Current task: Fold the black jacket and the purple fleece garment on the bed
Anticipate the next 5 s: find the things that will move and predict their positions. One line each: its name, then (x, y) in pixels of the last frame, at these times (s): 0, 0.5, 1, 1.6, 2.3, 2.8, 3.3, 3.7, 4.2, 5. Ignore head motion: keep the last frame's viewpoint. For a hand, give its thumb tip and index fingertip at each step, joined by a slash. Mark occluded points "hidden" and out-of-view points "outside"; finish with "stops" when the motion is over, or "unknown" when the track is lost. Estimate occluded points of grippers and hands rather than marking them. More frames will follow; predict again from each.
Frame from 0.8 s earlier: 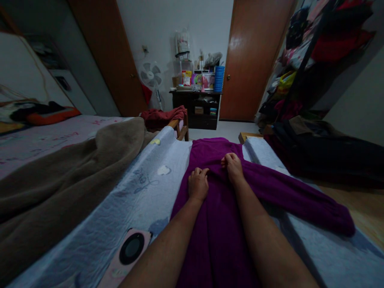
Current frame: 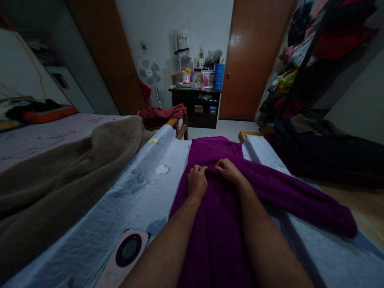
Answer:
purple fleece jacket: (221, 198) (220, 198) (219, 196) (216, 194) (216, 191) (215, 192) (215, 190) (215, 190) (215, 191) (216, 193)
left hand: (203, 173)/(208, 169) (201, 177)/(207, 169) (199, 166)/(205, 166) (200, 161)/(199, 154) (206, 148)/(201, 144) (196, 141)/(193, 140) (198, 139)/(197, 138) (196, 141)/(193, 137) (203, 150)/(201, 145) (205, 161)/(201, 153)
right hand: (216, 168)/(217, 170) (219, 168)/(221, 160) (211, 166)/(210, 160) stops

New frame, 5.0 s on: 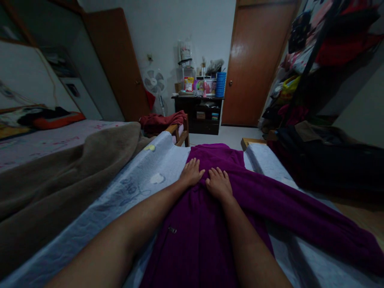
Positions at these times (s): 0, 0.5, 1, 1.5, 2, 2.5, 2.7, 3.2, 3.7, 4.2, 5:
purple fleece jacket: (214, 206) (215, 204) (216, 205) (217, 207) (218, 209) (219, 209) (219, 209) (221, 215) (221, 222) (221, 211) (220, 205)
left hand: (203, 170)/(199, 161) (205, 161)/(201, 155) unknown

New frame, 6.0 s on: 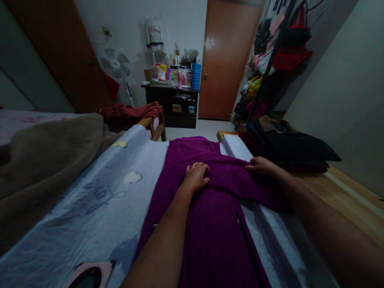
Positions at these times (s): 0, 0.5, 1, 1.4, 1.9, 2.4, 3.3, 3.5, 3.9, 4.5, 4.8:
left hand: (209, 179)/(208, 173) (215, 189)/(213, 170) (210, 185)/(216, 173) (219, 179)/(218, 184) (203, 176)/(200, 165) (188, 163)/(189, 162) (190, 169)/(185, 163) (190, 169)/(185, 163) (190, 169)/(185, 163) (190, 169)/(186, 163) (189, 168)/(180, 162)
right hand: (245, 167)/(250, 169) (264, 176)/(268, 179) (269, 177)/(272, 170) (259, 186)/(261, 180) (202, 164)/(202, 157) (202, 160)/(206, 151) unknown

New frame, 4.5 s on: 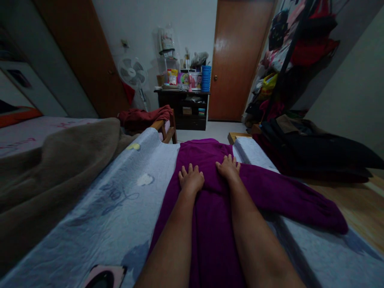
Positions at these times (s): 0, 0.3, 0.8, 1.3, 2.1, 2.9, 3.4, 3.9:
left hand: (201, 173)/(196, 167) (200, 172)/(191, 165) (201, 173)/(190, 166) (200, 173)/(189, 164) (199, 173)/(186, 164) (185, 170)/(174, 164) (199, 169)/(196, 162) (210, 174)/(204, 167)
right hand: (217, 162)/(225, 155) (198, 160)/(196, 151) (193, 160)/(194, 151) (196, 152)/(199, 143) (183, 155)/(186, 147) (178, 157)/(181, 149) (201, 159)/(209, 147) (209, 155)/(219, 150)

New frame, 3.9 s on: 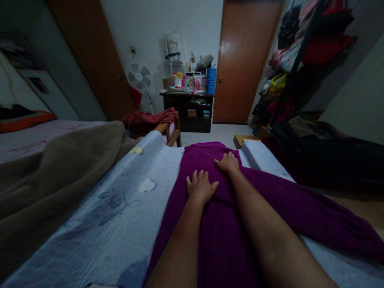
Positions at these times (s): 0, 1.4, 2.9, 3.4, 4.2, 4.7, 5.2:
purple fleece jacket: (216, 210) (216, 209) (220, 221) (221, 226) (218, 221) (221, 218) (220, 218)
left hand: (216, 182)/(209, 173) (215, 183)/(209, 173) (202, 176)/(205, 172) (198, 255)/(197, 219) (194, 225)/(190, 218) (189, 235)/(195, 228) (189, 229)/(194, 209)
right hand: (214, 160)/(225, 154) (207, 164)/(206, 156) (217, 196)/(219, 181) (212, 215)/(206, 197) (192, 202)/(197, 199) (203, 194)/(201, 183) (203, 192)/(200, 176)

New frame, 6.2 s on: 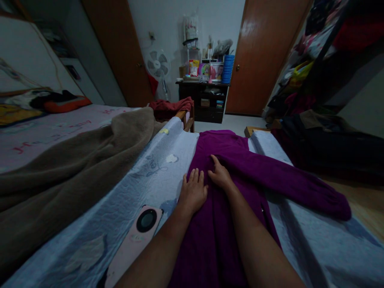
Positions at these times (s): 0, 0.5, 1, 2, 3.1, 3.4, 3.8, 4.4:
purple fleece jacket: (227, 184) (227, 184) (228, 187) (228, 194) (230, 198) (231, 204) (231, 203) (228, 198)
left hand: (206, 186)/(205, 172) (207, 187)/(209, 176) (209, 226)/(211, 205) (208, 226)/(210, 205) (223, 273)/(236, 245) (232, 284)/(248, 259) (234, 254)/(244, 240) (200, 183)/(193, 171)
right hand: (210, 171)/(212, 155) (213, 170)/(214, 156) (210, 170)/(213, 157) (224, 231)/(214, 214) (249, 249)/(239, 228) (258, 264)/(247, 241) (284, 273)/(278, 261) (240, 263)/(252, 255)

